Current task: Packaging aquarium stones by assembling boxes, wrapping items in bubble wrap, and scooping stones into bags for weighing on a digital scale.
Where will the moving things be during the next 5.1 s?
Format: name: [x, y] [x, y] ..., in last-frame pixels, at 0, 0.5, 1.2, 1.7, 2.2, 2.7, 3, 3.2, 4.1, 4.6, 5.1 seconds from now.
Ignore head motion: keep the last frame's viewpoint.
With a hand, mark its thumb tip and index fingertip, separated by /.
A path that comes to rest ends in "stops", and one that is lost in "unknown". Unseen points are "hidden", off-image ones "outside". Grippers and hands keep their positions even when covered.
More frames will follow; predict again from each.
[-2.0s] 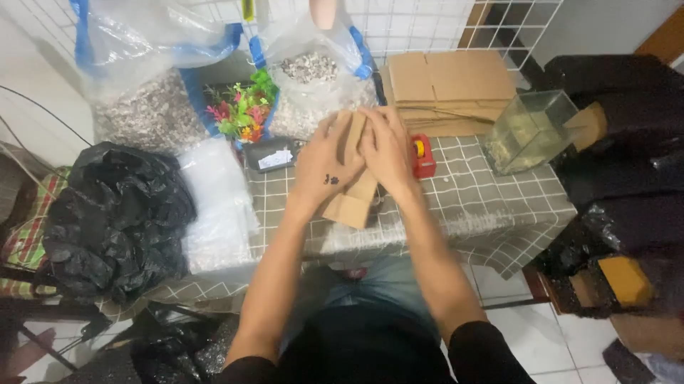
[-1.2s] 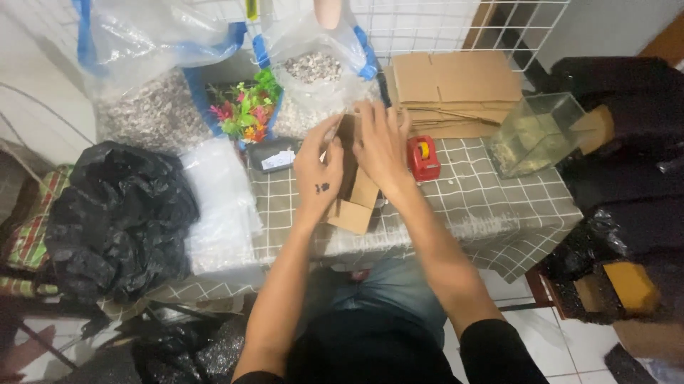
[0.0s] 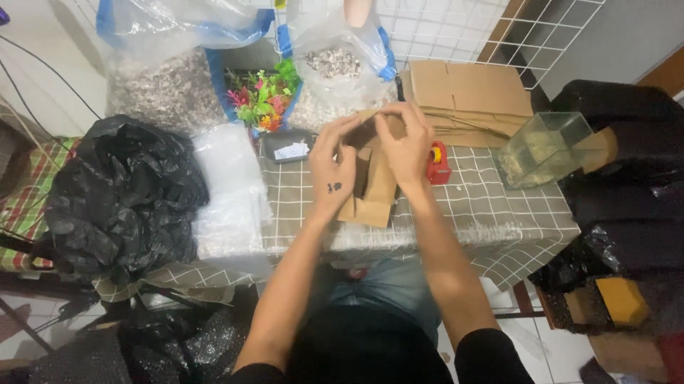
small cardboard box: [370, 173] [372, 175] [333, 142] [309, 151] [360, 128] [365, 117] [365, 119] [372, 121] [314, 138] [313, 135] [322, 123]
small black wrapped packet: hidden hidden hidden [390, 164] [390, 164] [390, 164] [390, 164] [390, 164] [390, 164] [365, 182] [439, 141]
left hand: [345, 146]/[363, 118] [368, 143]/[368, 126] [293, 138]/[285, 116] [282, 138]/[269, 124] [368, 150]/[321, 97] [377, 158]/[341, 102] [383, 162]/[330, 103] [351, 137]/[326, 98] [247, 126]/[218, 101] [263, 143]/[257, 112] [270, 145]/[259, 104]
right hand: [376, 118]/[379, 113] [383, 121]/[382, 118] [386, 164]/[402, 113] [354, 212]/[347, 148] [397, 148]/[394, 133] [374, 134]/[404, 108] [398, 128]/[396, 116] [417, 122]/[406, 114] [382, 137]/[399, 90] [359, 187]/[371, 172] [434, 158]/[444, 134]

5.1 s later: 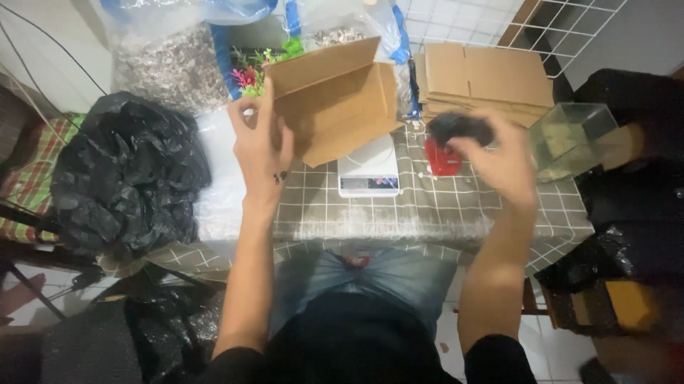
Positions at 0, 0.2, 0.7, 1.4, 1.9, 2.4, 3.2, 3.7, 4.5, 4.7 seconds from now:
small cardboard box: [333, 103] [366, 108] [396, 130] [386, 109] stops
small black wrapped packet: [460, 129] [439, 131] [366, 142] [377, 144] [384, 145] [380, 134] [375, 127] stops
small black tray of labels: [294, 131] [294, 131] [294, 131] [294, 131] [294, 131] [294, 131] [275, 136] [282, 136] [289, 142] [289, 141]
left hand: [278, 124]/[268, 80] [323, 128]/[320, 85] [337, 134]/[335, 100] [379, 152]/[388, 144] [363, 154]/[366, 137] [364, 134]/[366, 124] [271, 135]/[278, 123] [268, 124]/[269, 126] [295, 156]/[297, 120] [277, 152]/[285, 114]
right hand: [449, 147]/[462, 121] [425, 143]/[428, 111] [363, 151]/[369, 132] [374, 135]/[376, 139] [375, 149]/[385, 136] [383, 128]/[393, 123] [299, 156]/[283, 120] [302, 147]/[290, 139] [302, 145]/[301, 143] [301, 146]/[297, 142]

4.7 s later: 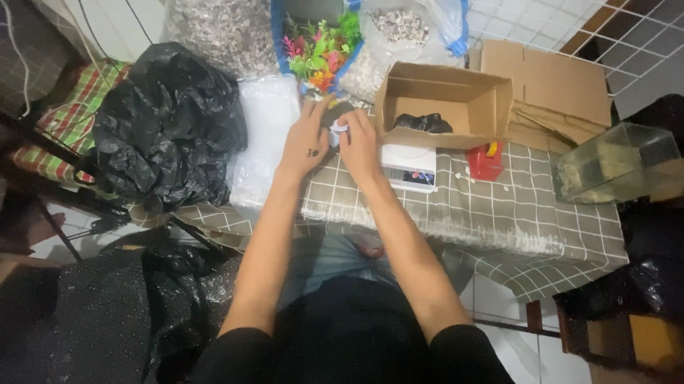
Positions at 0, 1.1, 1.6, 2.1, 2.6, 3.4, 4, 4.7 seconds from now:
small cardboard box: [445, 105] [445, 105] [445, 105] [445, 105] [445, 105] [451, 142] [459, 141] [459, 141]
small black wrapped packet: [423, 124] [423, 124] [423, 124] [423, 124] [423, 124] [441, 139] [442, 145] [445, 140]
small black tray of labels: [337, 124] [329, 112] [328, 110] [332, 122] stops
small white paper label: hidden hidden [333, 112] [456, 94] [471, 127] [465, 151] [450, 138] [448, 134]
left hand: [319, 133]/[334, 95] [325, 97]/[318, 102] [322, 99]/[320, 81] [360, 93]/[368, 84] [418, 116]/[426, 102] [429, 151]/[431, 126] [444, 144]/[452, 133] [431, 142]/[432, 137]
right hand: [344, 131]/[341, 126] [342, 121]/[338, 115] [347, 113]/[348, 95] [461, 103]/[468, 85] [477, 134]/[475, 125] [467, 151]/[466, 147] [454, 136]/[459, 127] [457, 133]/[462, 124]

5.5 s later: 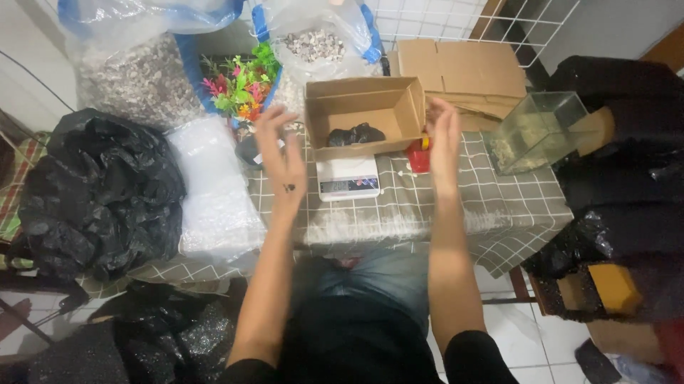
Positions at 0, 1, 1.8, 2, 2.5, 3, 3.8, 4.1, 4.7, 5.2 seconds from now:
small cardboard box: [364, 115] [348, 121] [346, 136] [342, 130] stops
piece of clear tape: hidden hidden hidden hidden hidden hidden [439, 162] [436, 162] [448, 157] [358, 137]
left hand: [291, 132]/[300, 117] [311, 125]/[313, 92] [314, 133]/[312, 99] [320, 126]/[313, 117] [413, 182]/[435, 117] [426, 159]/[429, 116] [438, 161]/[443, 130] [428, 164]/[439, 132] [442, 158]/[451, 121] [355, 131]/[344, 105]
right hand: [445, 108]/[431, 97] [430, 133]/[394, 113] [377, 130]/[387, 93] [380, 136]/[380, 112] [441, 145]/[438, 150] [429, 149]/[426, 150] [442, 160]/[442, 166] [440, 159]/[441, 163] [450, 155]/[447, 157] [361, 147]/[363, 138]

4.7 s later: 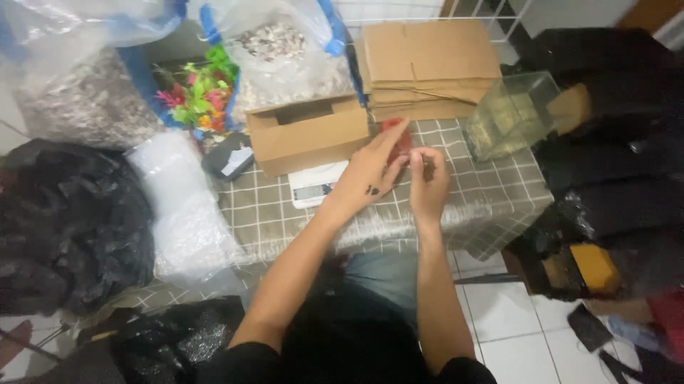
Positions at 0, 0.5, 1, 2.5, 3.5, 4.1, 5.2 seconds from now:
small cardboard box: [309, 133] [309, 133] [309, 133] [304, 147] [290, 150] [284, 144] [25, 325]
piece of clear tape: [411, 156] [308, 150] [292, 144] [300, 150] [303, 148] hidden hidden
left hand: [403, 160]/[407, 119] [303, 145]/[288, 117] [286, 142]/[259, 112] [285, 146]/[284, 112] [289, 139]/[281, 126] [280, 137]/[281, 131] outside
right hand: [412, 154]/[411, 154] [313, 159]/[316, 148] [298, 150]/[299, 139] [309, 149]/[309, 154] [321, 152]/[320, 155] [312, 152]/[313, 155] outside

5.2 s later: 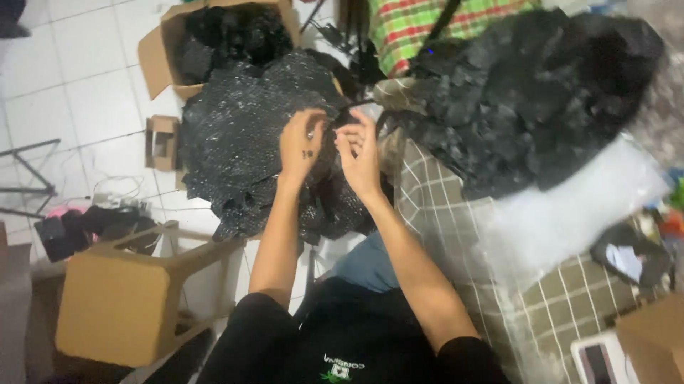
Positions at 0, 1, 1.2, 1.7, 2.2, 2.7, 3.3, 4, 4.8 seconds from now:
black bubble wrap sheet: [240, 133] [240, 133] [240, 133] [231, 129] [110, 98] [144, 50] [345, 36] outside outside
black bubble wrap sheet: [305, 91] [325, 93] [337, 76] [372, 79] [296, 95] [301, 122] [243, 103] stops
left hand: [321, 122]/[324, 115] [320, 182]/[315, 167] [302, 187]/[297, 172] [273, 153]/[277, 147] [89, 136]/[77, 130] [166, 124]/[176, 117] [318, 110]/[332, 103] [654, 214]/[648, 223] outside
right hand: [340, 137]/[353, 113] [357, 100]/[364, 108] [365, 98]/[379, 87] [382, 110]/[412, 90] [328, 119]/[326, 117] [308, 160]/[321, 152] [404, 103]/[402, 69] outside outside

